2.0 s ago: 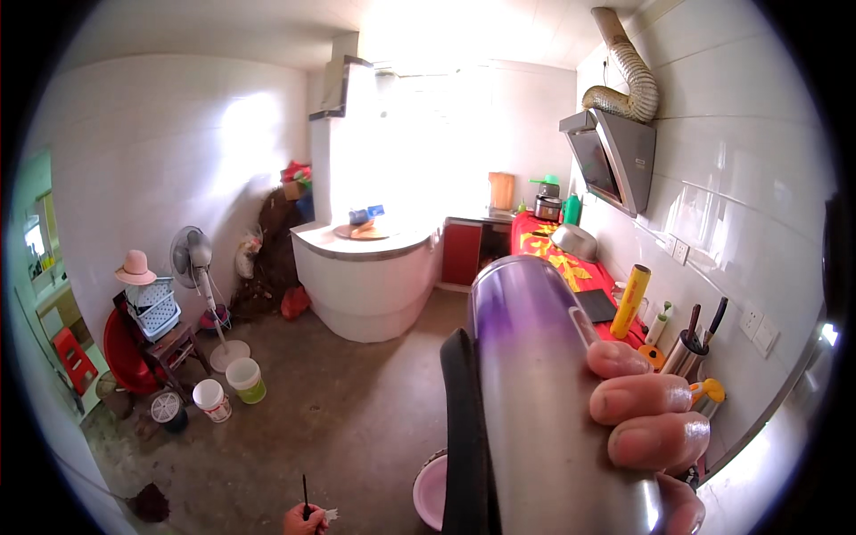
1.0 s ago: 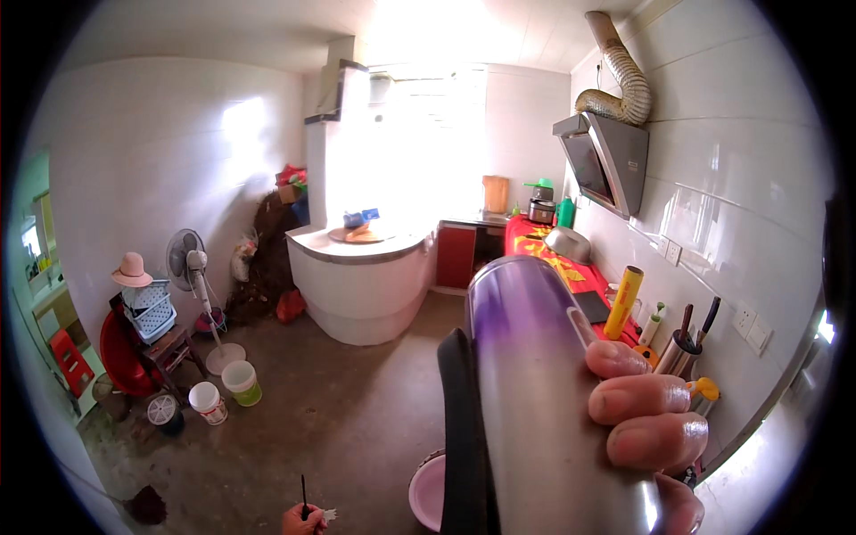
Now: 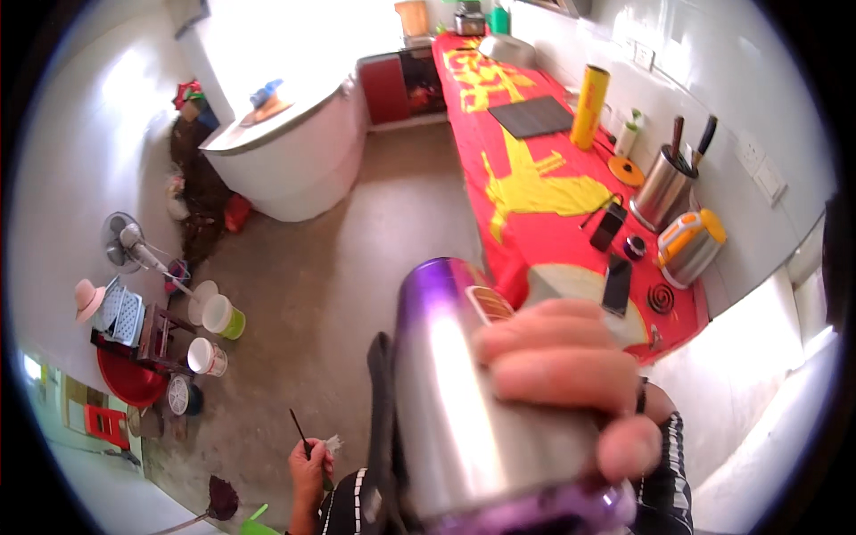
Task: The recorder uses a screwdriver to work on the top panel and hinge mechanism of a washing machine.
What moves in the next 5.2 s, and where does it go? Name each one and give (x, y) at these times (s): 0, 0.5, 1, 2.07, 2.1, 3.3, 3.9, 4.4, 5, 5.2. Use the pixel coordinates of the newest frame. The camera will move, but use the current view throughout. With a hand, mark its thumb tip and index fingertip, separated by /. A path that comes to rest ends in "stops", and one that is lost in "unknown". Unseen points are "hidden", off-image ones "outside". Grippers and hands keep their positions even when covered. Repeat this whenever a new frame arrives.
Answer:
purple and steel thermos: (484, 401) (556, 228) (576, 215) (440, 314) (440, 314) hidden hidden hidden hidden hidden
green-handled screwdriver: (306, 447) (319, 443) (327, 446) (272, 464) (266, 469) (144, 450) (111, 427) (104, 432) (87, 432) (84, 431)
small white wipe: (333, 444) (345, 437) (355, 438) (293, 453) (284, 459) (135, 432) (111, 420) (103, 428) (87, 427) (84, 425)
left hand: (320, 437)/(322, 441) (331, 431)/(332, 436) (341, 433)/(342, 438) (276, 458)/(283, 460) (269, 463)/(276, 464) (144, 453)/(141, 446) (113, 431)/(107, 429) (105, 434)/(102, 433) (88, 433)/(84, 427) (85, 432)/(81, 427)
right hand: (533, 474)/(582, 433) (532, 245)/(577, 205) (558, 217)/(593, 196) (301, 452)/(292, 439) (288, 458)/(281, 446) (133, 428)/(136, 429) (111, 417)/(112, 419) (104, 425)/(104, 426) (87, 424)/(89, 426) (84, 423)/(87, 425)

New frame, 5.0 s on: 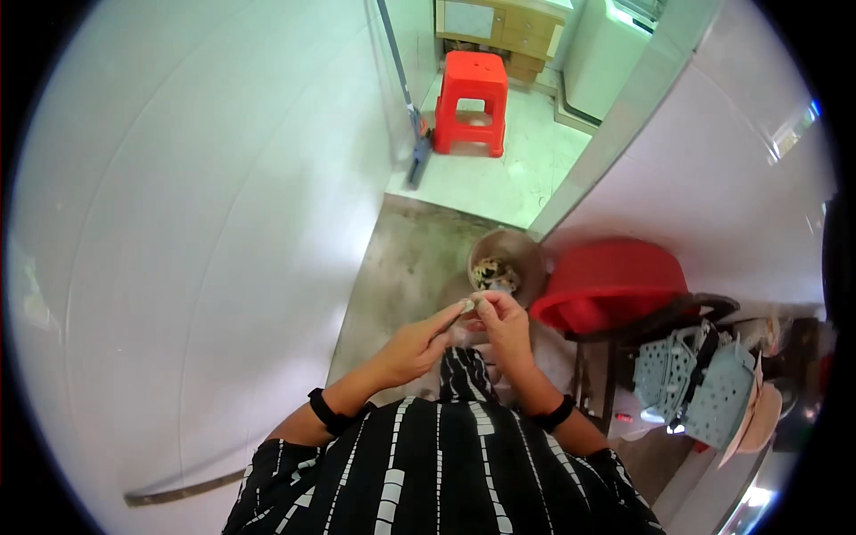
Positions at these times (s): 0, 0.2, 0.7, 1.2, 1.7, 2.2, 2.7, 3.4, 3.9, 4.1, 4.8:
green-handled screwdriver: (447, 325) (444, 243) (400, 137) (455, 70) (530, 32) (573, 32) (602, 29) (634, 21) outside (606, 4) (602, 10)
small white wipe: (468, 305) (467, 226) (417, 125) (477, 66) (544, 33) (586, 32) (619, 33) (642, 22) outside outside hidden
left hand: (444, 331)/(464, 294) (442, 251)/(456, 216) (399, 142)/(407, 122) (458, 71)/(471, 62) (532, 34)/(540, 31) (573, 31)/(581, 30) (599, 27)/(614, 32) (634, 22)/(638, 20) outside (611, 1)/(609, 1) (606, 6)/(598, 3)
right hand: (476, 295)/(471, 291) (474, 226)/(468, 223) (511, 192)/(509, 193) (539, 148)/(539, 153) (600, 113)/(599, 119) (626, 103)/(627, 110) (625, 38)/(628, 40) (644, 22)/(642, 23) (668, 36)/(667, 36) (677, 48)/(676, 48) (685, 55)/(683, 55)

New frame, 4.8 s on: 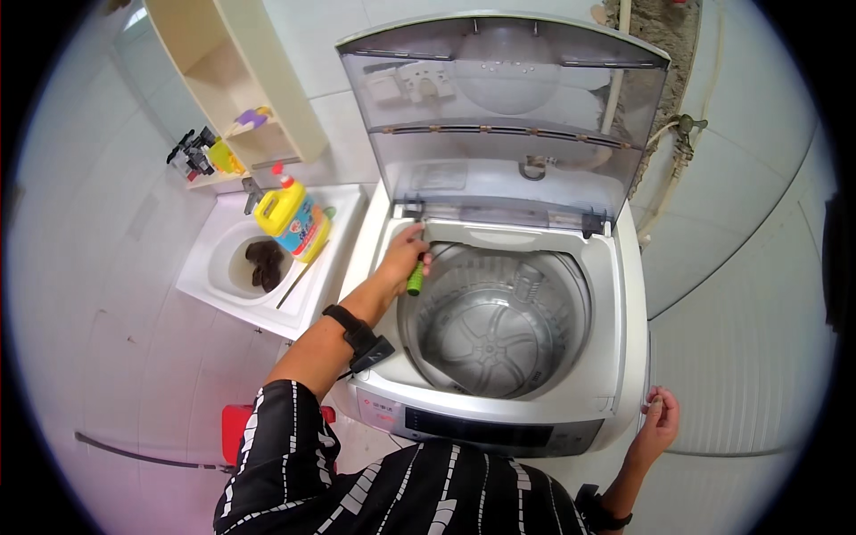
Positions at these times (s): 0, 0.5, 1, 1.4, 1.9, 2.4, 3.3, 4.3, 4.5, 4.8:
green-handled screwdriver: (419, 261) (421, 255) (429, 261) (429, 257) (427, 270) (415, 266) (433, 249) (418, 248) (422, 246) (426, 248)
left hand: (425, 242)/(420, 221) (428, 233)/(426, 230) (440, 240)/(437, 231) (439, 233)/(437, 230) (441, 251)/(448, 248) (426, 243)/(432, 240) (442, 248)/(436, 231) (420, 254)/(419, 230) (424, 253)/(422, 229) (424, 252)/(425, 224)
right hand: (657, 393)/(655, 385) (470, 375)/(476, 314) (443, 313)/(460, 270) (437, 271)/(448, 253) (442, 268)/(440, 260) (445, 269)/(450, 260) (423, 276)/(412, 281) (416, 301)/(407, 292) stops

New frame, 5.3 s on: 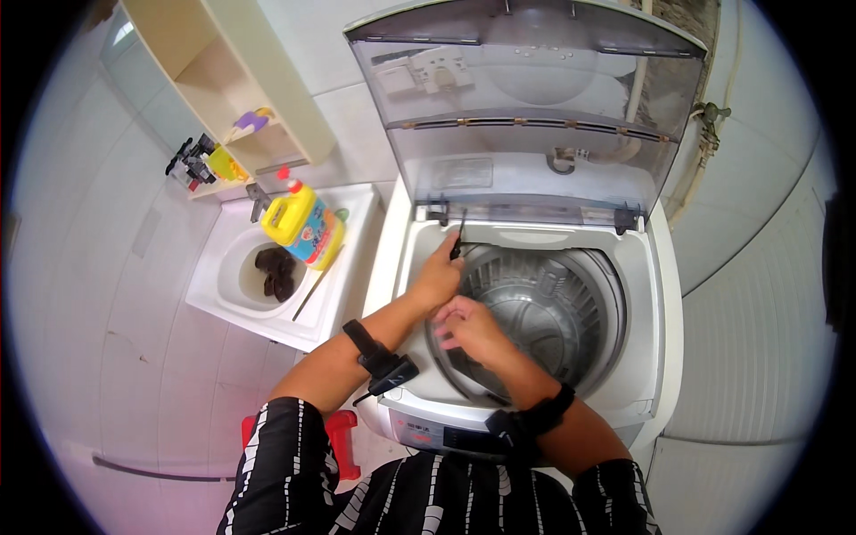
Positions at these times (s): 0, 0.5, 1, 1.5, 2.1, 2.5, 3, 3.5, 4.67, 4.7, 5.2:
green-handled screwdriver: (455, 249) (466, 252) (458, 250) (471, 250) (469, 254) (464, 250) (454, 246) (468, 248) stops
left hand: (459, 256)/(455, 230) (470, 261)/(465, 233) (466, 256)/(458, 227) (472, 256)/(470, 227) (467, 257)/(462, 230) (467, 260)/(463, 235) (455, 249)/(456, 219) (479, 252)/(477, 231) stops
right hand: (445, 315)/(435, 313) (443, 311)/(442, 314) (445, 312)/(442, 314) (448, 310)/(445, 307) (447, 312)/(444, 306) (450, 313)/(446, 308) (436, 331)/(430, 326) (440, 327)/(437, 326) (433, 335)/(432, 331) stops

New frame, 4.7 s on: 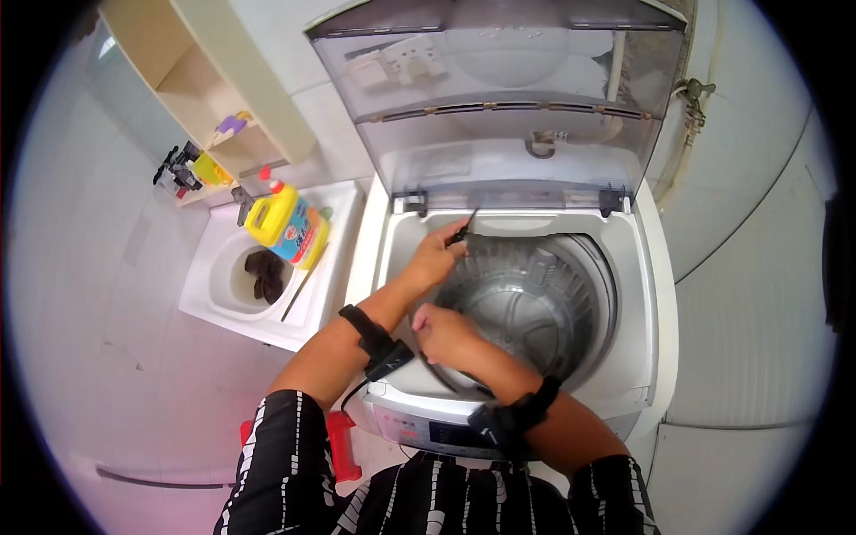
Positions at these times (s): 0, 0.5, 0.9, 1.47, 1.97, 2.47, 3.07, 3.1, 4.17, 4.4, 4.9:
green-handled screwdriver: (457, 235) (460, 237) (448, 234) (458, 238) (457, 244) (470, 243) (458, 239) (457, 239) (487, 240) (479, 239) (451, 248)
left hand: (463, 240)/(465, 215) (467, 241)/(468, 217) (455, 240)/(458, 217) (465, 244)/(468, 218) (461, 250)/(468, 216) (477, 250)/(479, 223) (465, 244)/(464, 224) (463, 245)/(460, 225) (490, 247)/(486, 226) (488, 248)/(483, 226) (461, 255)/(454, 234)

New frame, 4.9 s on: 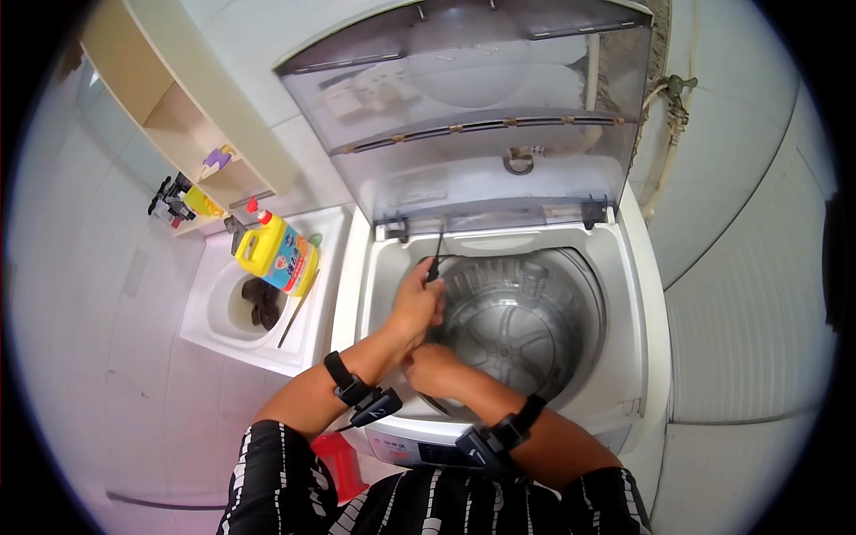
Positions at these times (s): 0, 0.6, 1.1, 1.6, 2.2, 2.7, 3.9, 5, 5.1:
green-handled screwdriver: (432, 270) (429, 268) (425, 278) (430, 272) (432, 263) (434, 263) (473, 256) hidden hidden
translucent washing machine lid: (475, 122) (475, 122) (475, 122) (475, 122) (475, 122) (475, 122) (475, 122) (487, 307) (486, 279)
left hand: (442, 278)/(436, 256) (439, 278)/(430, 248) (430, 290)/(426, 260) (435, 279)/(430, 250) (440, 268)/(431, 244) (438, 269)/(435, 247) (474, 261)/(477, 239) (453, 270)/(456, 245) (462, 269)/(465, 242)

